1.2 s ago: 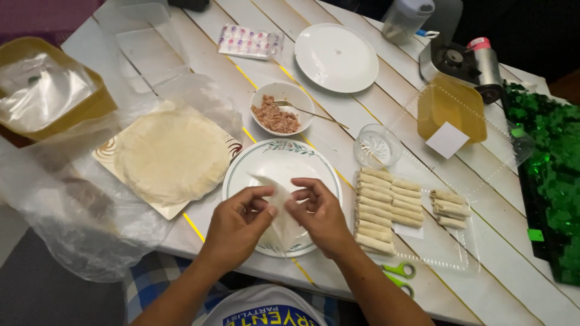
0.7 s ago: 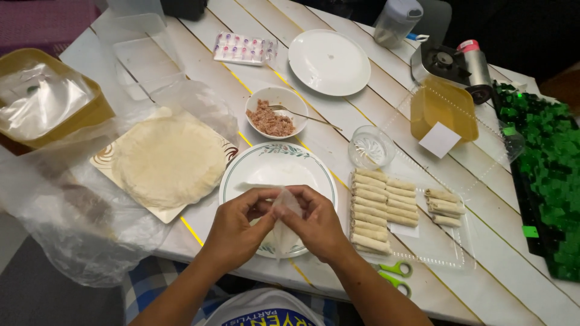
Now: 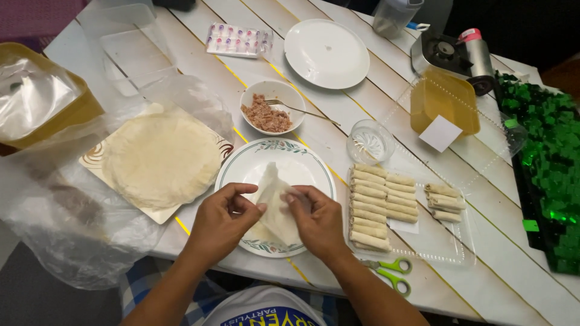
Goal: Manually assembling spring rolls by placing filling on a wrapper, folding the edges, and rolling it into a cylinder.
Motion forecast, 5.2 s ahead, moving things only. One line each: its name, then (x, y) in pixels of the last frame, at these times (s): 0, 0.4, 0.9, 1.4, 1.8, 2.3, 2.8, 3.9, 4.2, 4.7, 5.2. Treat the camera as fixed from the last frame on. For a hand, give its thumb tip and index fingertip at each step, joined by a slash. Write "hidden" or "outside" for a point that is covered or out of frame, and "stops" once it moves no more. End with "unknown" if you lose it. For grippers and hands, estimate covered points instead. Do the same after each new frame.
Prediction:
thin translucent spring roll wrapper: (274, 210) (266, 214) (280, 221) (266, 207) (259, 209) (262, 213) (274, 211) (270, 205) (282, 192) (287, 175) (259, 189)
thin translucent spring roll wrapper: hidden hidden hidden hidden hidden hidden hidden (237, 195) (225, 176) (210, 160) (175, 170)
left hand: (260, 209)/(256, 191) (254, 196)/(254, 192) (274, 198)/(280, 187) (231, 190)/(231, 179) (234, 196)/(232, 188) (239, 188)/(241, 188) (240, 199)/(242, 193) (254, 157)/(258, 157) (242, 137)/(235, 141) (183, 149)/(180, 146) (154, 151)/(152, 144)
right hand: (290, 199)/(285, 193) (284, 201)/(278, 194) (284, 193)/(293, 174) (294, 184)/(294, 184) (280, 195)/(278, 188) (295, 184)/(293, 178) (319, 170)/(318, 167) (273, 194)/(281, 178) (299, 188)/(300, 177) (300, 173)/(299, 178) (276, 184)/(278, 185)

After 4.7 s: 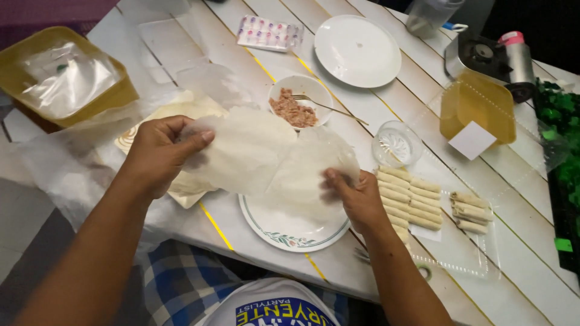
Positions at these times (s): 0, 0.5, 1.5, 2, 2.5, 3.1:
thin translucent spring roll wrapper: (313, 170) (282, 182) (300, 195) (312, 191) (295, 202) (295, 204)
thin translucent spring roll wrapper: (239, 150) (204, 157) (199, 153) (191, 164) (171, 166) (194, 158)
left hand: (214, 137)/(211, 134) (186, 137)/(184, 130) (213, 127)/(218, 113) (180, 142)/(182, 128) (168, 146)/(172, 134) (185, 133)/(180, 131)
right hand: (326, 169)/(324, 175) (299, 179)/(301, 180) (315, 185)/(314, 190) (326, 183)/(325, 188) (311, 190)/(310, 197) (307, 198)/(309, 202)

